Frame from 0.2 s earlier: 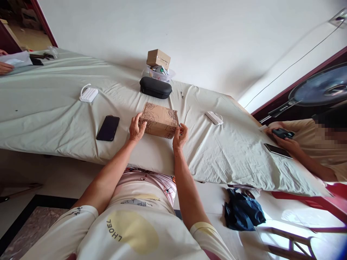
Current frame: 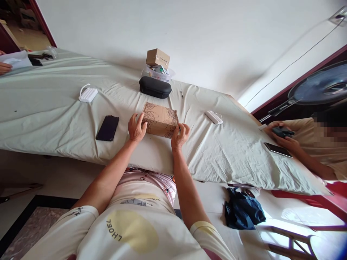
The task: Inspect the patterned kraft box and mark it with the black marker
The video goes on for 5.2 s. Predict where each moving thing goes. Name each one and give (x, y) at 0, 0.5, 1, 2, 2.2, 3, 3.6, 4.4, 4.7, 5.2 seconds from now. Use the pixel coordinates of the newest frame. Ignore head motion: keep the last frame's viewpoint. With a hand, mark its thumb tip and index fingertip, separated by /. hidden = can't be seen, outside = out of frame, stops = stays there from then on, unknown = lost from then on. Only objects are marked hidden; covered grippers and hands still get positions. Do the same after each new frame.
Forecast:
left hand: (147, 122)/(144, 114) (150, 126)/(155, 119) (144, 125)/(143, 113) (148, 122)/(145, 115) (147, 123)/(145, 114) (155, 125)/(160, 117) (151, 125)/(155, 117) (145, 123)/(139, 111) (143, 121)/(138, 114) (145, 121)/(142, 115)
right hand: (178, 127)/(176, 123) (167, 129)/(164, 122) (170, 129)/(171, 127) (179, 128)/(179, 123) (179, 128)/(180, 124) (173, 127)/(174, 120) (175, 128)/(174, 120) (171, 133)/(171, 127) (173, 129)/(175, 123) (176, 128)/(174, 125)

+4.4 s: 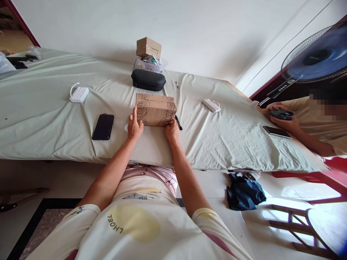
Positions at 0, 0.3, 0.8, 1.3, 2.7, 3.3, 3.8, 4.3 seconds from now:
kraft cardboard box with black scribbles: (156, 110) (155, 109) (153, 115) (148, 110) (151, 107) (154, 107) stops
left hand: (141, 119)/(133, 106) (139, 117)/(132, 110) (140, 116)/(137, 110) (154, 125)/(154, 118) (136, 115)/(135, 111) (139, 116)/(138, 116) (154, 125)/(138, 110) (150, 122)/(136, 108)
right hand: (169, 126)/(168, 120) (170, 122)/(172, 115) (173, 120)/(170, 118) (154, 125)/(151, 123) (166, 119)/(165, 118) (154, 124)/(161, 113) (150, 127)/(156, 115) (152, 125)/(154, 118)

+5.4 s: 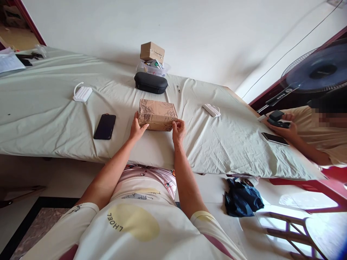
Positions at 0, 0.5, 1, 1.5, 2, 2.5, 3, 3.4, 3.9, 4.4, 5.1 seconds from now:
kraft cardboard box with black scribbles: (157, 115) (155, 114) (154, 113) (153, 114) (151, 111) (150, 104) (155, 106) (159, 107) (159, 106) (166, 111) (166, 113)
left hand: (150, 124)/(138, 111) (148, 129)/(132, 114) (148, 122)/(132, 110) (138, 120)/(131, 111) (138, 117)/(125, 109) (147, 119)/(134, 108) (155, 130)/(141, 111) (157, 131)/(142, 112) (156, 130)/(140, 112) (154, 131)/(144, 111) (153, 131)/(144, 112)
right hand: (173, 121)/(174, 121) (158, 130)/(175, 120) (162, 124)/(172, 115) (168, 122)/(170, 119) (167, 122)/(169, 121) (158, 125)/(161, 128) (156, 126)/(159, 133) (155, 127)/(158, 131) (152, 127)/(156, 132) (169, 123)/(173, 119) (183, 117)/(187, 109)

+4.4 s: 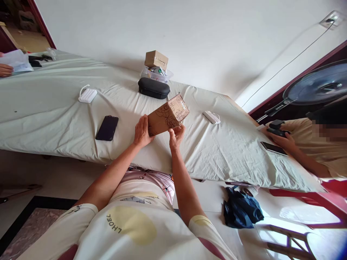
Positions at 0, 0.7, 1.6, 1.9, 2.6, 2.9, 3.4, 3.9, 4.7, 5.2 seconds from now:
kraft cardboard box with black scribbles: (168, 116) (168, 118) (158, 110) (159, 113) (158, 114) (158, 115) (158, 117) (152, 115) (161, 118) (154, 119)
left hand: (154, 135)/(146, 115) (154, 134)/(146, 116) (146, 125)/(144, 115) (150, 128)/(149, 118) (155, 130)/(148, 117) (153, 127)/(149, 118) (146, 124)/(143, 120) (143, 123)/(142, 120) (151, 128)/(148, 122) (144, 125)/(140, 115)
right hand: (170, 128)/(174, 124) (184, 122)/(188, 115) (172, 126)/(169, 123) (170, 126)/(171, 125) (157, 128)/(171, 120) (164, 128)/(171, 122) (171, 127)/(169, 125) (163, 130)/(161, 130) (172, 129)/(172, 125) (161, 129)/(163, 134)

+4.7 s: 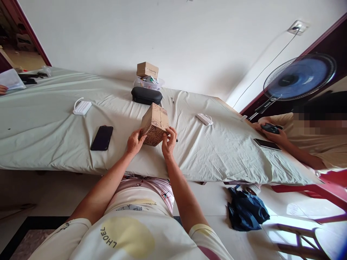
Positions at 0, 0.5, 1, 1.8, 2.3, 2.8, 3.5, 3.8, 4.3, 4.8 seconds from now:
kraft cardboard box with black scribbles: (155, 124) (147, 125) (152, 124) (150, 128) (148, 127) (148, 125) (147, 119) (149, 115) stops
left hand: (145, 134)/(142, 129) (138, 131)/(134, 123) (145, 134)/(142, 127) (138, 131)/(135, 124) (145, 134)/(138, 124) (142, 132)/(135, 122) (144, 133)/(136, 120) (149, 129)/(146, 117) (148, 137)/(142, 122) (145, 132)/(141, 122)
right hand: (165, 134)/(165, 130) (155, 135)/(158, 139) (155, 135)/(160, 132) (163, 134)/(160, 132) (162, 133)/(162, 131) (156, 134)/(159, 130) (158, 134)/(157, 131) (162, 134)/(164, 130) (168, 125)/(166, 121) (156, 134)/(157, 129)

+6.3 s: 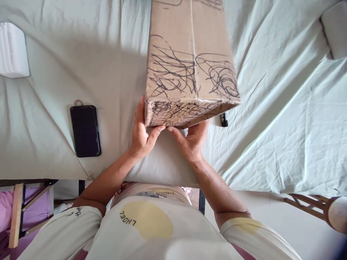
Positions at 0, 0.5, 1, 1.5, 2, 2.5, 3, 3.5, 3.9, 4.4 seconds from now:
kraft cardboard box with black scribbles: (190, 59) (182, 59) (191, 67) (177, 62) (181, 63) (179, 65) (178, 70) (177, 73) stops
right hand: (167, 129)/(187, 108) (171, 126)/(186, 109) (175, 129)/(199, 103) (192, 119)/(200, 103) (188, 115)/(194, 106) (185, 116)/(192, 114) (194, 115)/(200, 109) (196, 121)/(205, 105) (190, 127)/(198, 102) (185, 118)/(197, 97)

